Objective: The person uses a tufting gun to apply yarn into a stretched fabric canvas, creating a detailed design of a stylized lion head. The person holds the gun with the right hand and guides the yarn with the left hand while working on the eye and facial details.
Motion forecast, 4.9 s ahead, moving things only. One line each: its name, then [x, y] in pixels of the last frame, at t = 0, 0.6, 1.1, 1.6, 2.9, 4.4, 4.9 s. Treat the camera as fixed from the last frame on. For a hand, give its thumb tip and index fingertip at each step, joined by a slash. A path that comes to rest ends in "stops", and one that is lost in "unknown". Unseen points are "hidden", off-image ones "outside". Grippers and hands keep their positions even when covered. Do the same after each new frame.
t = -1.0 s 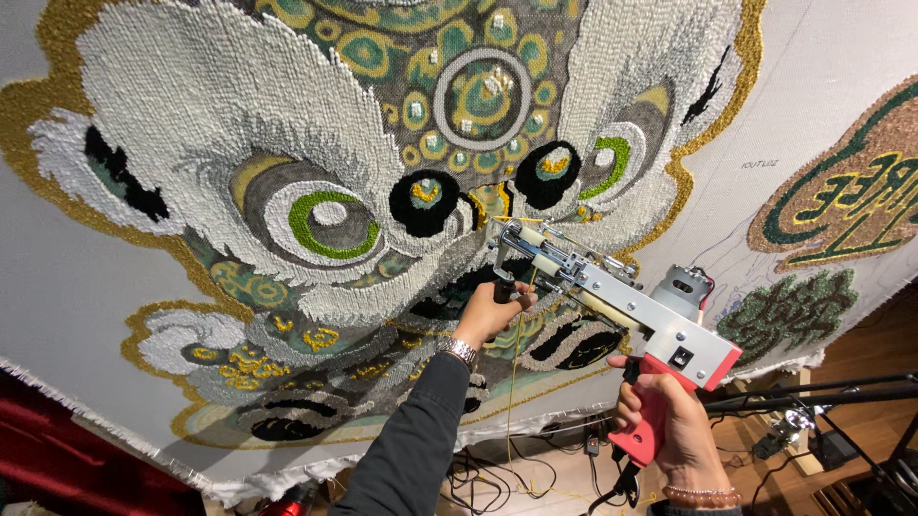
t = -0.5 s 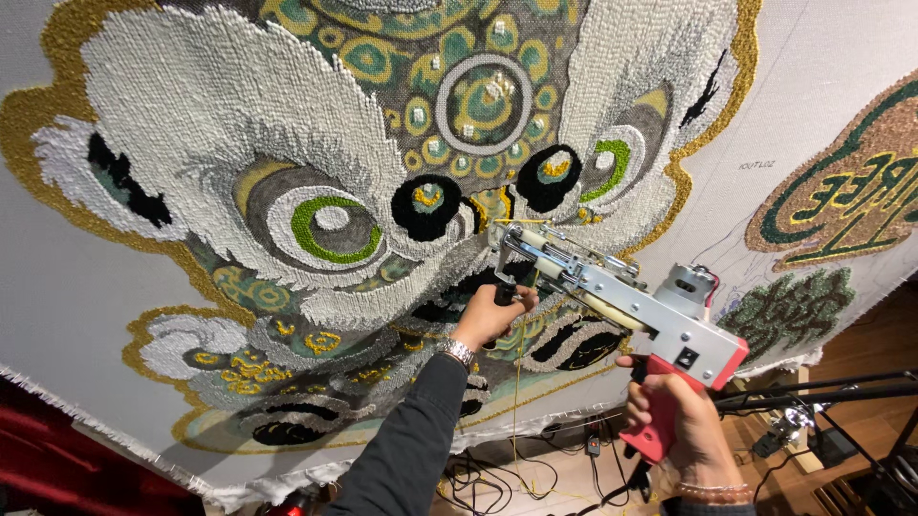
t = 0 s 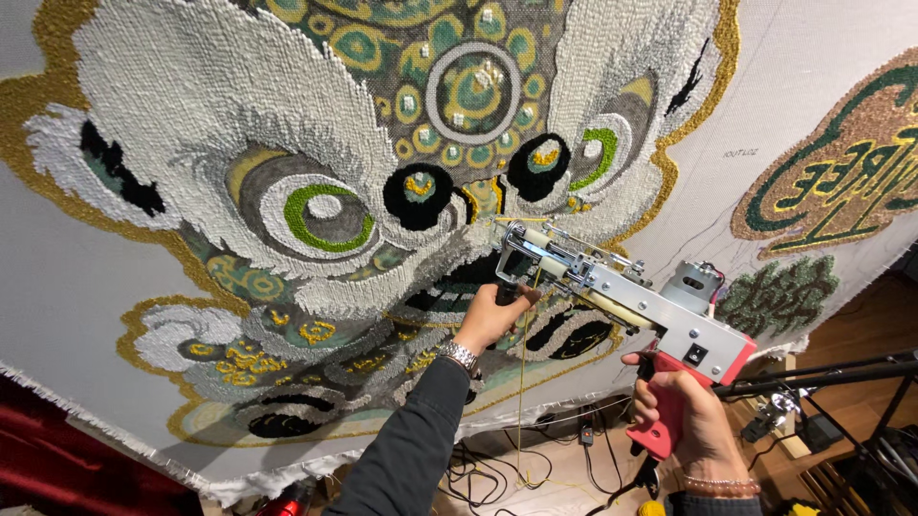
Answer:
tufting gun with red handle: [641, 302] [637, 296] [635, 293] [615, 279] [583, 270] [639, 281] [679, 298]
left hand: [532, 298]/[531, 298] [536, 291]/[529, 300] [535, 289]/[529, 296] [521, 279]/[516, 287] [493, 250]/[479, 270] [553, 266]/[546, 248] [569, 283]/[574, 279]
right hand: [661, 377]/[628, 361] [656, 369]/[622, 353] [654, 367]/[620, 351] [624, 350]/[597, 339] [572, 335]/[558, 332] [659, 357]/[658, 368] [706, 372]/[699, 378]

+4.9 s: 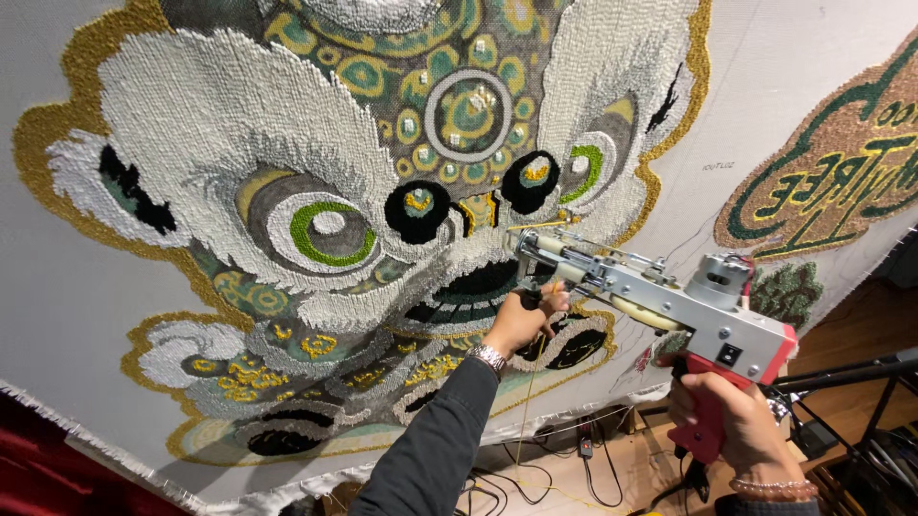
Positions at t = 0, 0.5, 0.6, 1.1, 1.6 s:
tufting gun with red handle: [666, 305] [644, 288] stops
left hand: [562, 294]/[566, 290] [542, 290]/[548, 293] [541, 291]/[548, 293] [544, 292]/[547, 293] [551, 290]/[551, 296]
right hand: [694, 375]/[688, 381] [666, 354]/[638, 345] [664, 350]/[636, 341] [665, 352]/[649, 347] [669, 351]/[648, 344]

